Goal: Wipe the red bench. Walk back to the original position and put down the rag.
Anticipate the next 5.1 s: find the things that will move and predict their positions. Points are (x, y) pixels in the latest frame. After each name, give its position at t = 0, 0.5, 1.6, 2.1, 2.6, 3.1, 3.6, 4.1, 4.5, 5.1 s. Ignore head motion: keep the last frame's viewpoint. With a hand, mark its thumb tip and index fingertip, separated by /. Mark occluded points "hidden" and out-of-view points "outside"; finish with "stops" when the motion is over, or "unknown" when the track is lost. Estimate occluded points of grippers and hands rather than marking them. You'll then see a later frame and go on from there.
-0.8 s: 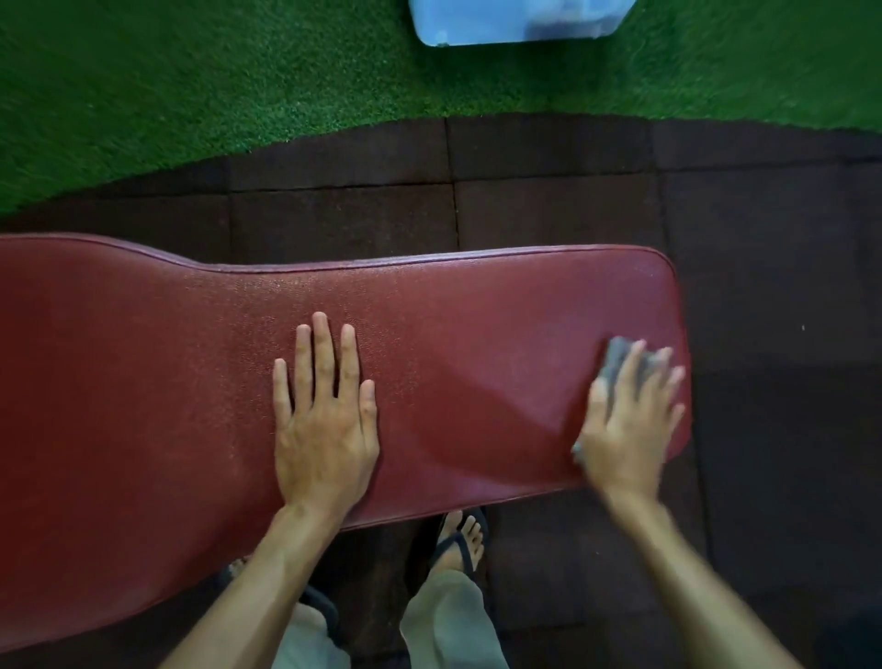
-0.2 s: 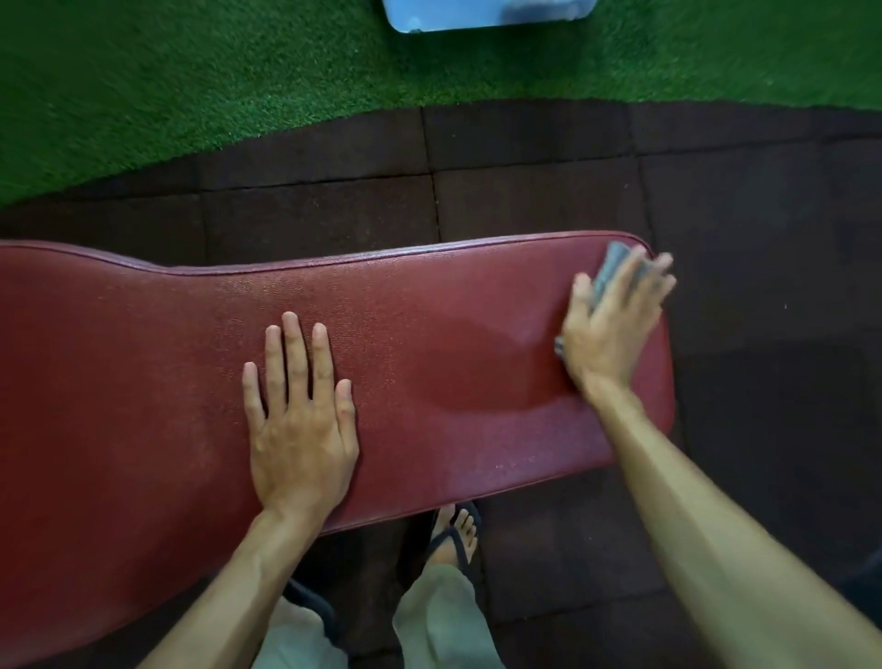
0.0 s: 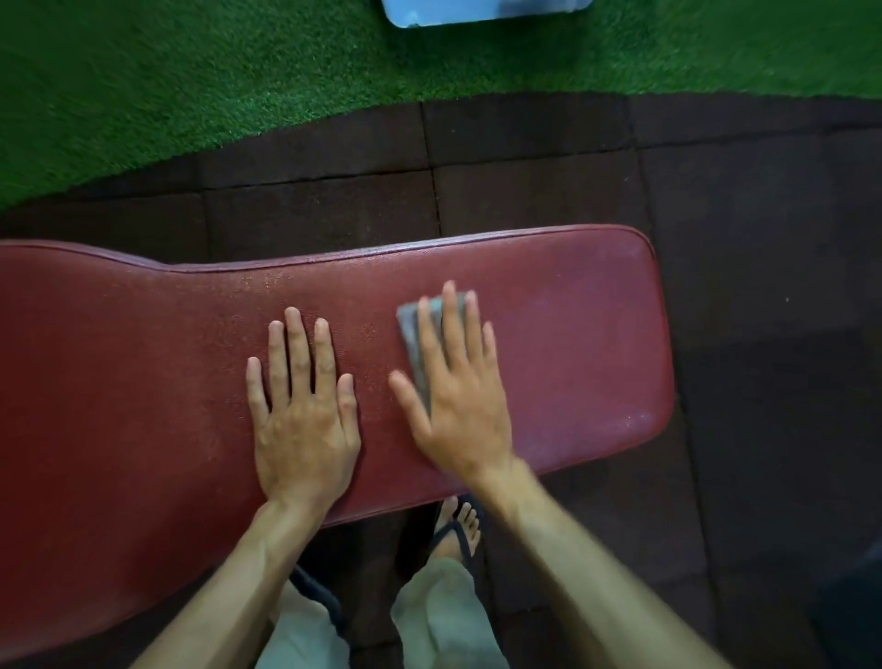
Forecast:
small grey rag: (430, 338) (444, 375) outside outside outside outside outside outside outside outside
left hand: (342, 380)/(310, 325) (338, 377)/(309, 325) outside outside outside outside outside outside outside outside
right hand: (401, 371)/(435, 304) (442, 391)/(443, 344) outside outside outside outside outside outside outside outside

